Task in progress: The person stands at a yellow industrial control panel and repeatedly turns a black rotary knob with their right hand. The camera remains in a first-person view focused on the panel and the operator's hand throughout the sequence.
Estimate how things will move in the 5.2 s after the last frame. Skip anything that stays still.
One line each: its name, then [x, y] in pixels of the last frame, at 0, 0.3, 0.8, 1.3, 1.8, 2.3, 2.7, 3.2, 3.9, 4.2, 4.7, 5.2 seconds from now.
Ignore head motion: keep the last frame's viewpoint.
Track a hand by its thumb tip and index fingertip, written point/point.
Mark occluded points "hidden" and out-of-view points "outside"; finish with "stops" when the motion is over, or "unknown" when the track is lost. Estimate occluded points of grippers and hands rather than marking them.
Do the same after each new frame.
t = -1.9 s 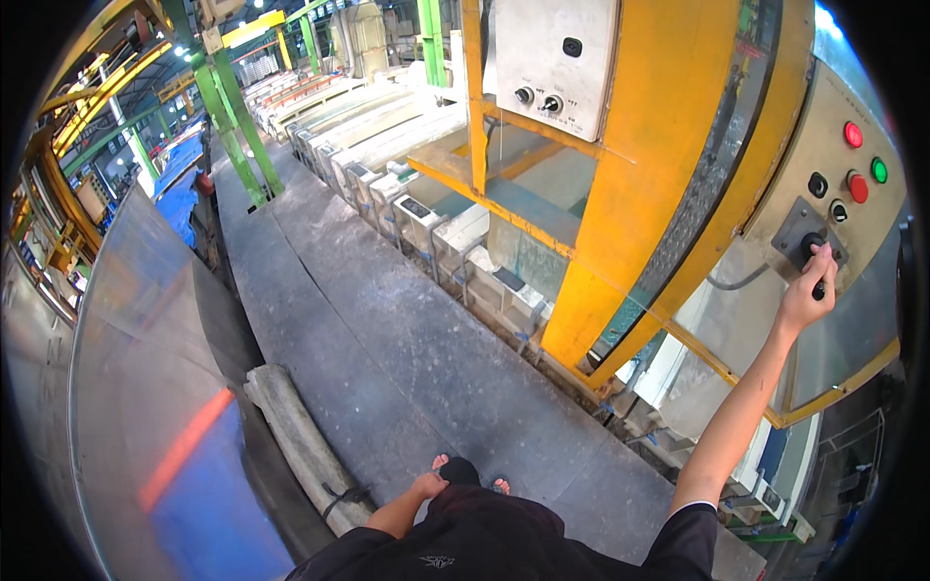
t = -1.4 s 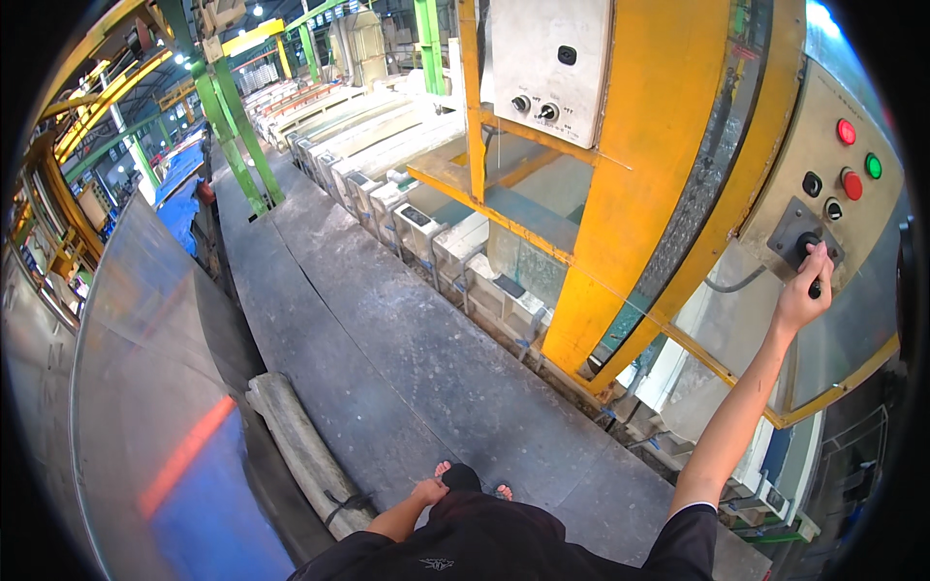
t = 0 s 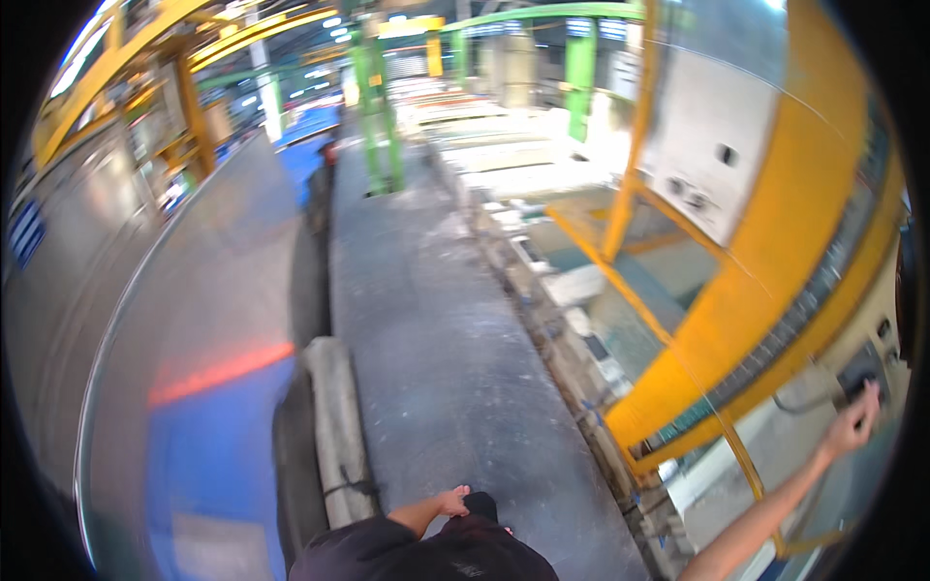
black joystick lever: [859, 402] [853, 385] [853, 387] [853, 384] [853, 385] [853, 386] [852, 387] [852, 387] [852, 385] [852, 389] [853, 384] [853, 392]
left hand: [466, 517]/[456, 517] [459, 507]/[449, 507] [471, 507]/[463, 504] [482, 506]/[476, 504] [498, 510]/[495, 507] [509, 510]/[509, 508] [518, 512]/[519, 509] [515, 513]/[518, 511] [446, 505]/[452, 504] [460, 504]/[450, 507] [453, 499]/[442, 499] [456, 506]/[443, 505]
right hand: [867, 394]/[873, 381] [857, 365]/[850, 373] [860, 365]/[848, 382] [859, 365]/[847, 379] [859, 365]/[847, 380] [859, 366]/[848, 380] [860, 367]/[848, 382] [860, 369]/[848, 382] [861, 366]/[851, 374] [862, 367]/[852, 379] [862, 363]/[852, 370] [862, 372]/[853, 378]

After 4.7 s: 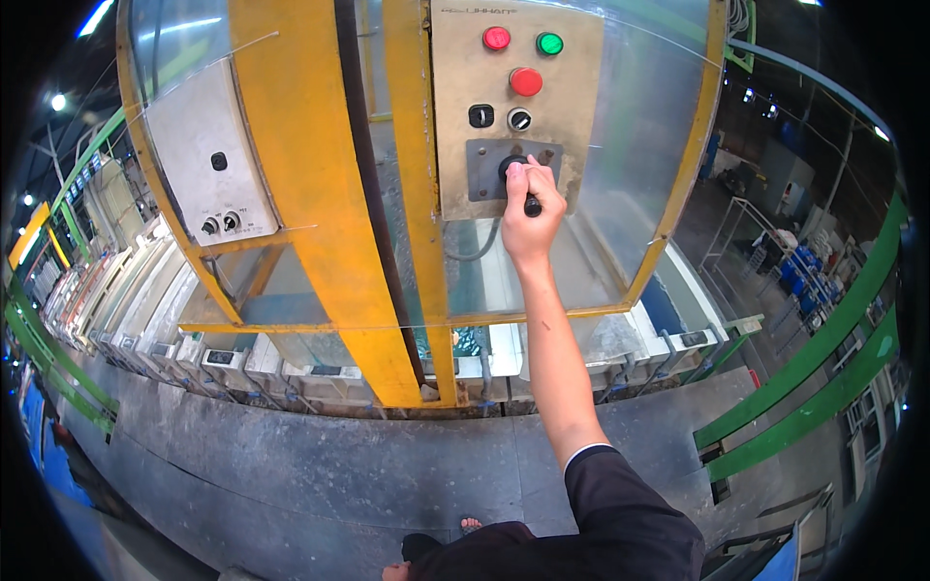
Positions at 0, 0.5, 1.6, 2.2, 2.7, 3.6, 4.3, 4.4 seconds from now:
left hand: [404, 558]/[402, 565] [411, 560]/[406, 568] [410, 561]/[404, 568] [412, 560]/[405, 568] [411, 561]/[406, 568] [420, 560]/[416, 565] stops
right hand: [516, 168]/[513, 182] [525, 173]/[522, 185] [523, 168]/[520, 183] [522, 171]/[519, 185] [525, 169]/[521, 184] [536, 162]/[527, 181] stops

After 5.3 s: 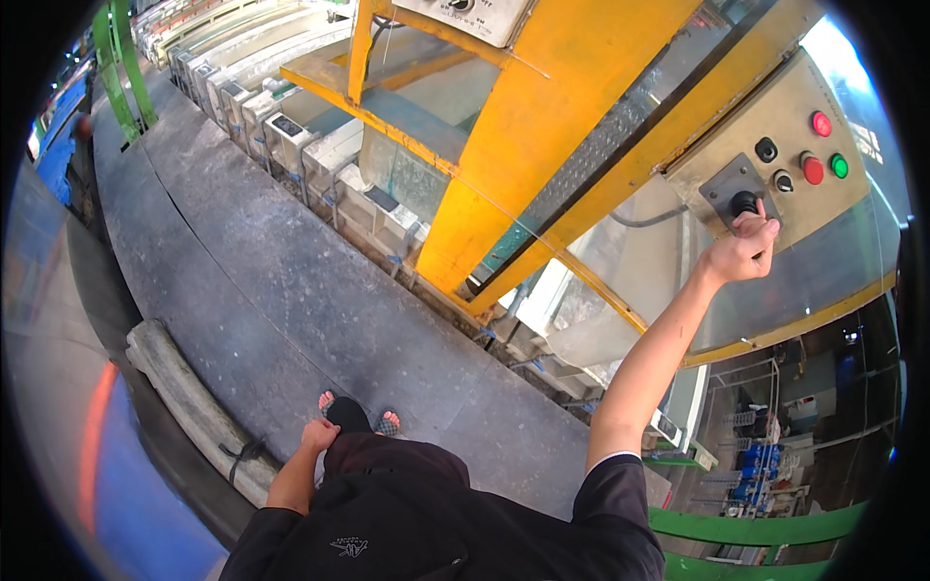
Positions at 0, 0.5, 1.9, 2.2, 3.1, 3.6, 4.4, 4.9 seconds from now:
black joystick lever: [748, 219] [748, 222] [748, 218] [747, 218] [747, 216] [735, 201] [712, 183] [655, 117]
right hand: [776, 224]/[742, 230] [775, 231]/[744, 241] [772, 219]/[742, 237] [770, 222]/[740, 231] [769, 220]/[739, 228] [748, 179]/[730, 191] [711, 150]/[705, 176] [642, 87]/[648, 115]

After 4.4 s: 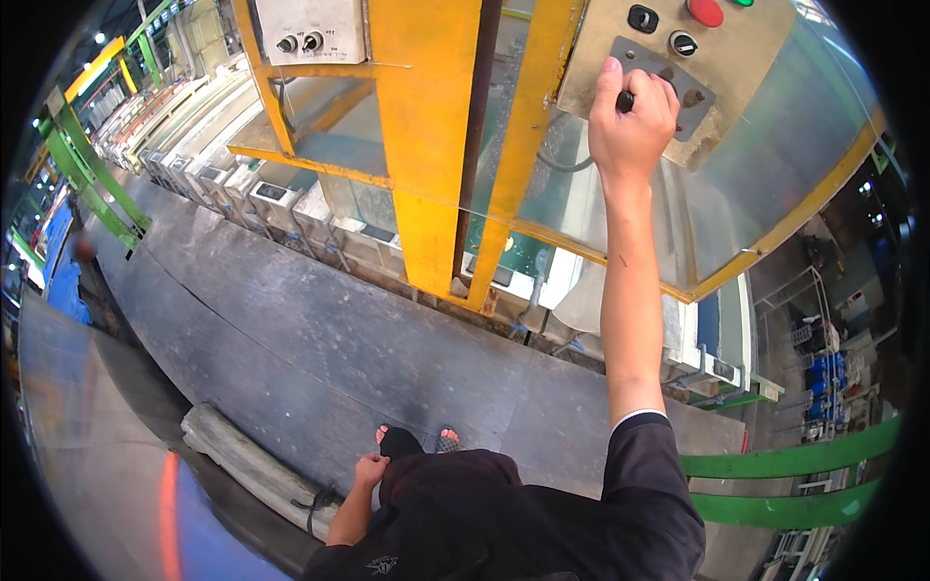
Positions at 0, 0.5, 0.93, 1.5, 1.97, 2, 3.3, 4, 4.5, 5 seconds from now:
black joystick lever: [628, 99] [537, 61] [450, 37] [366, 38] [327, 37] [325, 38] [313, 32] [312, 41] [313, 37] [312, 46]
left hand: [387, 459]/[381, 462] [387, 461]/[381, 465] [381, 459]/[377, 463] [351, 461]/[349, 466] [320, 467]/[321, 472] [320, 469]/[321, 474] [283, 340]/[283, 346] [250, 367]/[250, 372] [247, 375]/[248, 379] [257, 377]/[257, 380]
right hand: [609, 66]/[619, 95] [509, 39]/[531, 62] [420, 23]/[440, 39] [341, 28]/[356, 38] [309, 27]/[323, 39] [308, 28]/[322, 39] [296, 36]/[305, 51] [308, 51]/[313, 48] [305, 56]/[319, 46] [302, 57]/[315, 44]

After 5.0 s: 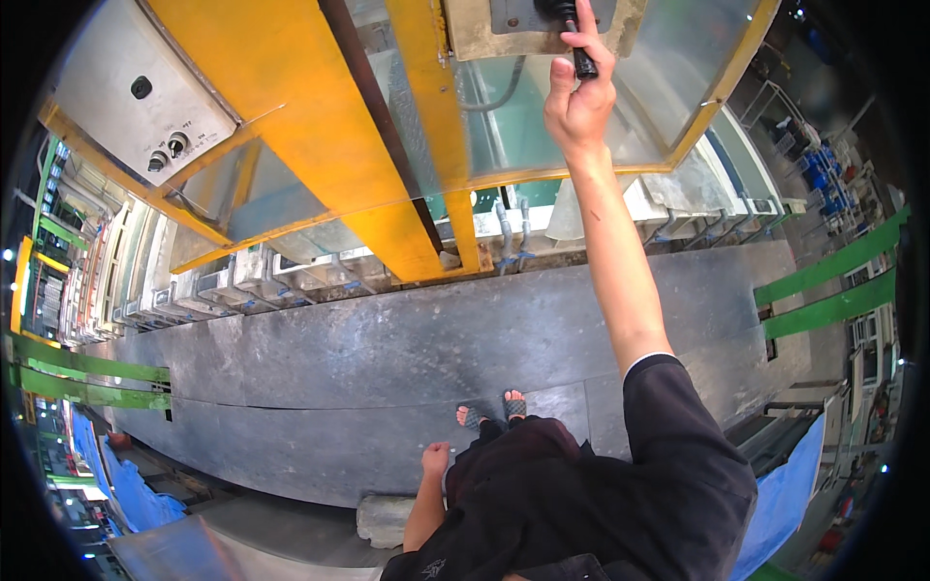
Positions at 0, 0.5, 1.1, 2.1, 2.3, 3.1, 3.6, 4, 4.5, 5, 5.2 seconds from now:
black joystick lever: [575, 41] [578, 61] [575, 43] [579, 59] [579, 64] [581, 68] [575, 49] [569, 34] [562, 14] stops
left hand: [446, 444]/[444, 447] [457, 448]/[453, 452] [447, 445]/[443, 448] [422, 442]/[421, 443] [431, 427]/[428, 426] [441, 446]/[440, 451] [434, 433]/[436, 438] [445, 442]/[447, 443] [439, 446]/[441, 451] [450, 432]/[448, 442] [453, 397]/[454, 399]
right hand: [555, 55]/[574, 37] [564, 52]/[574, 34] [563, 58]/[574, 40] [568, 47]/[573, 33] [570, 47]/[580, 33] [567, 47]/[580, 32] [585, 13]/outside outside/[573, 8] outside/[563, 10] outside outside

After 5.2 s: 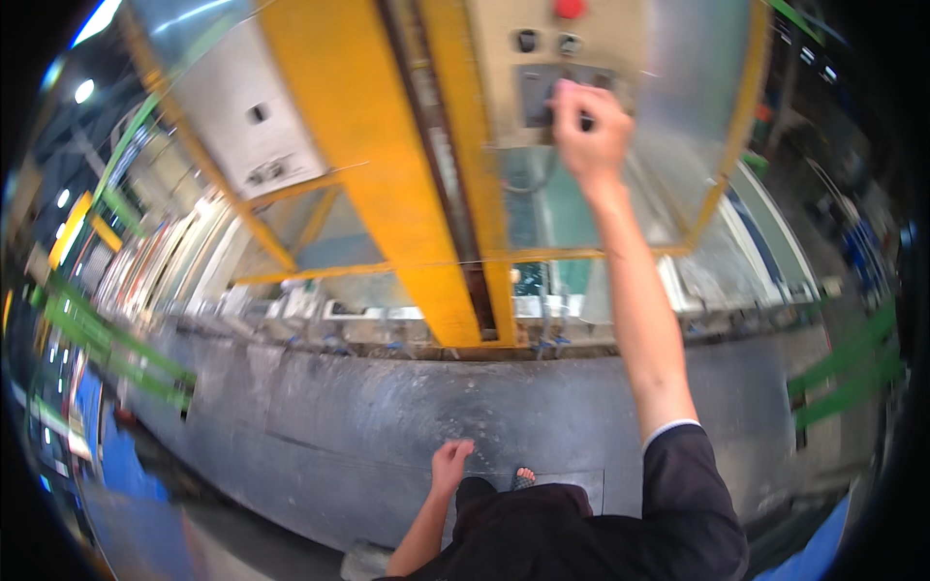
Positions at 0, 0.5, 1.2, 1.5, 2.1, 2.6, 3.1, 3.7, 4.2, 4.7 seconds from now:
left hand: [468, 447]/[470, 450] outside outside [302, 516]/[307, 498] [470, 562]/[467, 559] [454, 480]/[448, 479] [464, 492]/[460, 492] stops
right hand: [569, 90]/[565, 96] [585, 81]/[582, 82] [581, 86]/[576, 86] [578, 87]/[570, 92] [579, 88]/[570, 92] [579, 90]/[569, 96] [579, 92]/[570, 97] [581, 123]/[583, 102] [586, 104]/[585, 98] [595, 97]/[594, 92]

